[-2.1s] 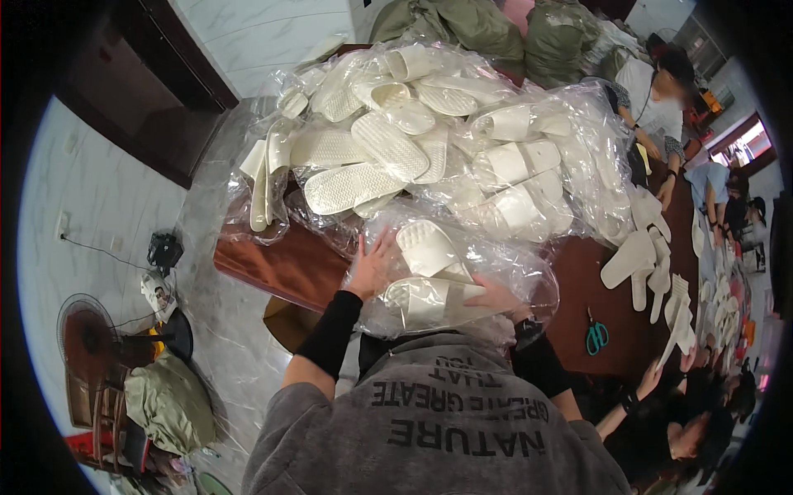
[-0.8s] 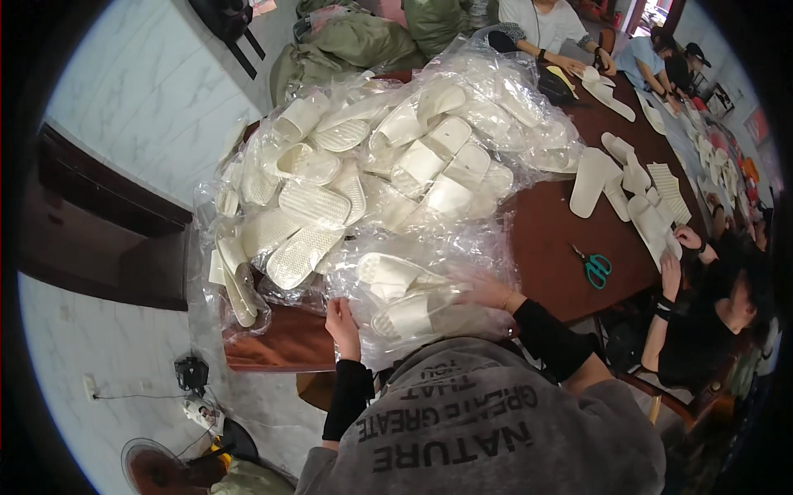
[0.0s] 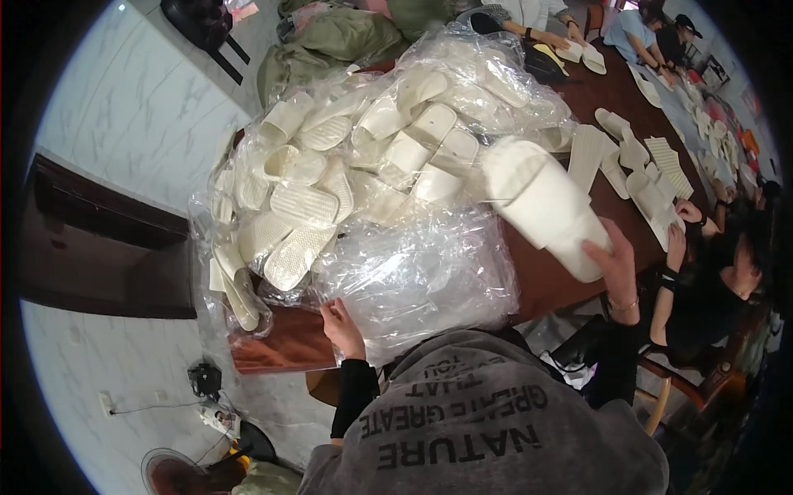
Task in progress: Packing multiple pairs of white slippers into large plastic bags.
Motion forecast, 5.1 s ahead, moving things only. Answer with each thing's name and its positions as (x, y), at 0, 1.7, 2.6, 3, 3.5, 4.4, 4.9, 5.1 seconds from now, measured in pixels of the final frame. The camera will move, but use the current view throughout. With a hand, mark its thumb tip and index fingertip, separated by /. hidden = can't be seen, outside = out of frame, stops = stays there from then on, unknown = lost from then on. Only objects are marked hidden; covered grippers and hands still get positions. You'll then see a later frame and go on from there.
pair of white slippers: (543, 204) (592, 114) stops
pair of white slippers: hidden (532, 126) (592, 99) (415, 248) (406, 292) stops
clear plastic bag: hidden (533, 135) (599, 116) (442, 240) (418, 285) stops
left hand: (337, 301)/(336, 306) (384, 313)/(352, 297) (385, 308)/(353, 290) (386, 305)/(357, 287) (346, 313)/(335, 297) (347, 301)/(348, 299) stops
right hand: (580, 252)/(582, 228) (546, 152)/(554, 146) (641, 94)/(639, 81) (479, 197)/(468, 203) (474, 211)/(464, 211) (474, 288)/(476, 281) (471, 266)/(472, 263) (469, 287)/(472, 278)

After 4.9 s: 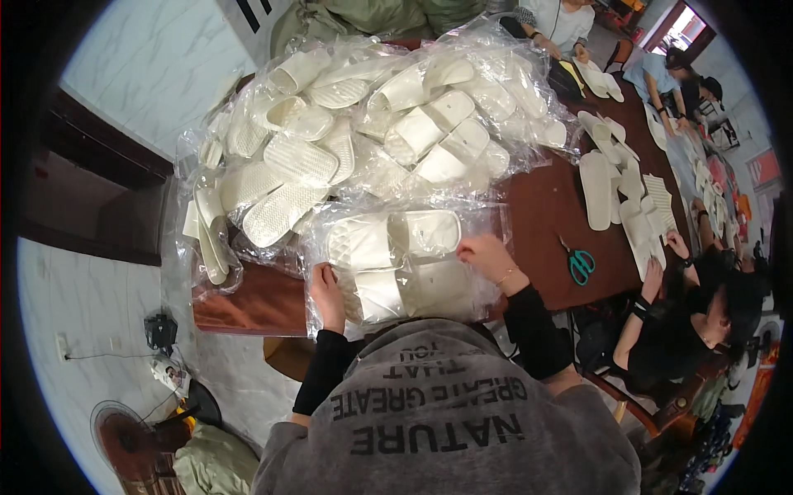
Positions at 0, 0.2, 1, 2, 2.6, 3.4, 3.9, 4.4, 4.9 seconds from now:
pair of white slippers: (396, 265) (395, 268) (413, 259) (413, 260) (427, 261) (535, 236) (577, 153) (571, 149) (571, 149)
clear plastic bag: (409, 262) (407, 263) (405, 261) (398, 262) (393, 268) (402, 262) stops
pair of white slippers: (441, 139) (441, 139) (441, 139) (441, 139) (441, 139) (441, 139) (441, 139) (444, 136) (518, 182)
clear plastic bag: (444, 139) (444, 139) (444, 139) (444, 139) (444, 139) (444, 139) (444, 139) (463, 127) (528, 141)
left hand: (327, 268)/(330, 267) (324, 269)/(328, 267) (321, 267)/(319, 262) (319, 281)/(313, 275) (328, 297)/(325, 283) (360, 269)/(351, 243) (358, 273)/(348, 247) (362, 272)/(352, 245) (365, 264)/(355, 238)
right hand: (461, 255)/(462, 252) (454, 275)/(458, 268) (465, 246)/(474, 244) (466, 248)/(474, 246) (477, 239)/(485, 237) (592, 217)/(596, 220) (601, 166)/(604, 169) (529, 89)/(524, 86) outside

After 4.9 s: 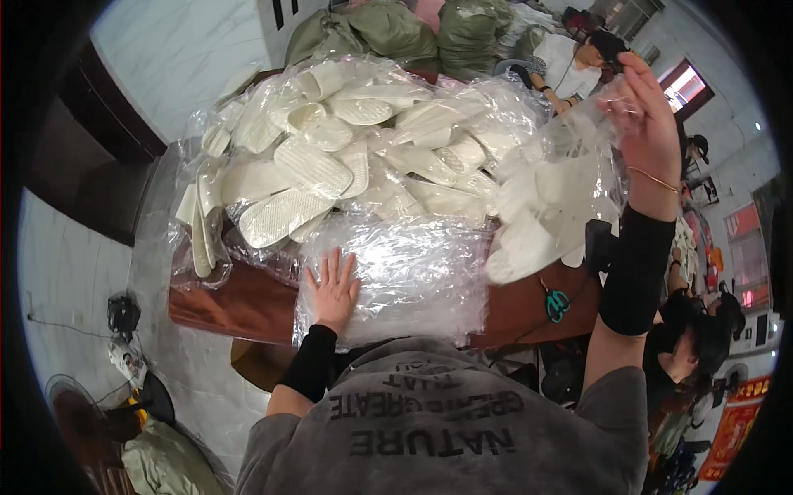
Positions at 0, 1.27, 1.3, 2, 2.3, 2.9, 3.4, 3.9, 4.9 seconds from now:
pair of white slippers: (545, 223) (395, 278) (399, 277) (398, 276) (402, 271) (387, 276) (420, 279) (557, 246) (579, 184)
clear plastic bag: (558, 192) (423, 279) (426, 278) (424, 273) (414, 273) (398, 272) (401, 279) stops
left hand: (355, 282)/(350, 255) (355, 283)/(347, 261) (355, 283)/(348, 262) (353, 285)/(343, 260) (342, 274)/(335, 248) (310, 261)/(309, 245) (342, 275)/(331, 252) (341, 276)/(330, 253) (344, 283)/(330, 261)
right hand: (632, 72)/(612, 55) (444, 276)/(448, 263) (441, 277)/(448, 262) (445, 274)/(438, 265) (449, 277)/(446, 274) (415, 275)/(413, 265) (456, 284)/(458, 270) (586, 260)/(585, 256) (535, 151)/(546, 149)

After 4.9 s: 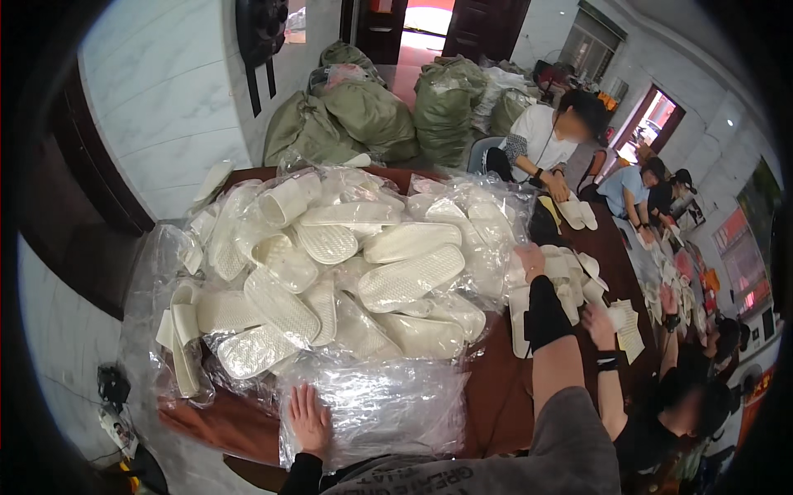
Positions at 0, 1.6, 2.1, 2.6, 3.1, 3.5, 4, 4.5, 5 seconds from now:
pair of white slippers: (493, 262) (362, 418) (368, 415) (369, 408) (367, 413) (360, 412) (367, 403) (382, 408) (382, 403)
clear plastic bag: (496, 262) (376, 421) (381, 419) (382, 414) (391, 419) (386, 416) (385, 418) stops
left hand: (326, 410)/(310, 389) (317, 403)/(318, 384) (330, 406)/(311, 385) (334, 404)/(315, 383) (334, 404)/(314, 383) (336, 406)/(313, 383) (297, 404)/(295, 387) (327, 412)/(322, 390) (303, 409)/(296, 389)
right hand: (516, 247)/(528, 241) (457, 404)/(457, 401) (469, 404)/(451, 397) (435, 408)/(426, 400) (428, 402)/(420, 385) (399, 424)/(404, 400) (408, 414)/(407, 393) (424, 414)/(423, 393) (423, 407)/(420, 384)

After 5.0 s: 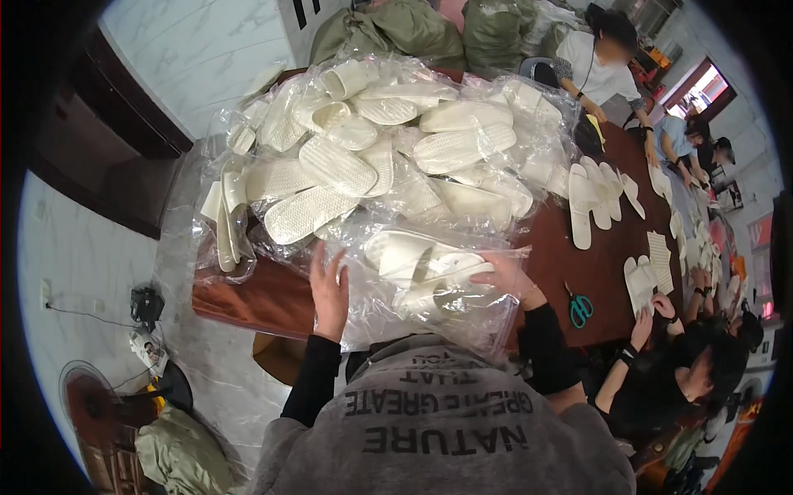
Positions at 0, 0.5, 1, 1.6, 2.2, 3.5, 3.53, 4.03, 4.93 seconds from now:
pair of white slippers: (428, 272) (459, 276) (552, 195) (573, 245) (595, 220) stops
clear plastic bag: (431, 282) (422, 281) (428, 285) (444, 273) (444, 273) hidden hidden hidden hidden
pair of white slippers: (466, 135) (466, 135) (466, 135) (466, 135) (466, 135) hidden hidden (391, 289) (378, 287)
clear plastic bag: (471, 136) (471, 136) (471, 136) (471, 136) (471, 136) hidden hidden (416, 279) (405, 279)
left hand: (347, 272)/(343, 248) (372, 263)/(356, 237) (373, 266)/(352, 239) unknown
right hand: (468, 279)/(467, 257) (499, 288)/(504, 270) (573, 258)/(580, 247) (589, 271)/(591, 269) (519, 187)/(535, 183) (540, 249)/(530, 242) (539, 251)/(529, 245) (490, 270)/(492, 266) (420, 290)/(421, 259)

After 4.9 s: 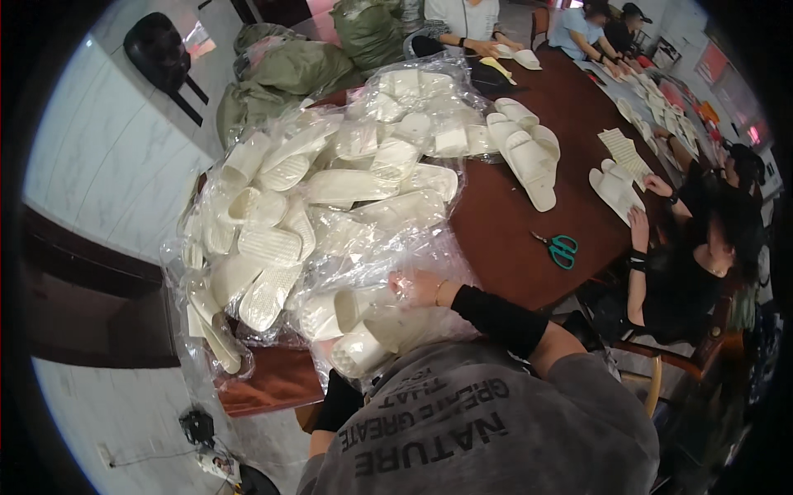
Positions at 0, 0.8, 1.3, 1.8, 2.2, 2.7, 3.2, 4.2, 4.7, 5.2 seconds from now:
pair of white slippers: (359, 327) (358, 325) (350, 321) (373, 310) (362, 315) (406, 288) (457, 182) (397, 268) stops
teal-handled scissors: (559, 249) (559, 249) (559, 249) (559, 249) (559, 249) (559, 249) (555, 248) (548, 246) (509, 254) (408, 252)
right hand: (399, 311)/(387, 282) (397, 321)/(387, 300) (395, 324)/(392, 307) (421, 313)/(414, 294) (403, 321)/(392, 306) (446, 291)/(442, 275) (511, 236)/(509, 213) (560, 257)/(560, 235) (508, 270)/(517, 250) (421, 264)/(418, 239)

